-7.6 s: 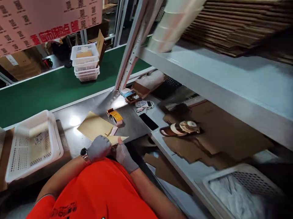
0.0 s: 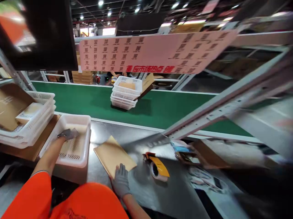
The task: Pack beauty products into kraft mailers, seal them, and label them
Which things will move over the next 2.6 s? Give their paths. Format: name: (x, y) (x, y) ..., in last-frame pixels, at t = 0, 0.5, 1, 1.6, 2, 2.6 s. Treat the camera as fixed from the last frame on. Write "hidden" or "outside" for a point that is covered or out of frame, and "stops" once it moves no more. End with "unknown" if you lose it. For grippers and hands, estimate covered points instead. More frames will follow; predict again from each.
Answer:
kraft paper mailer: (114, 157) (118, 146) stops
white shipping label: hidden (78, 127) (120, 154) (134, 173) (122, 162) (123, 162)

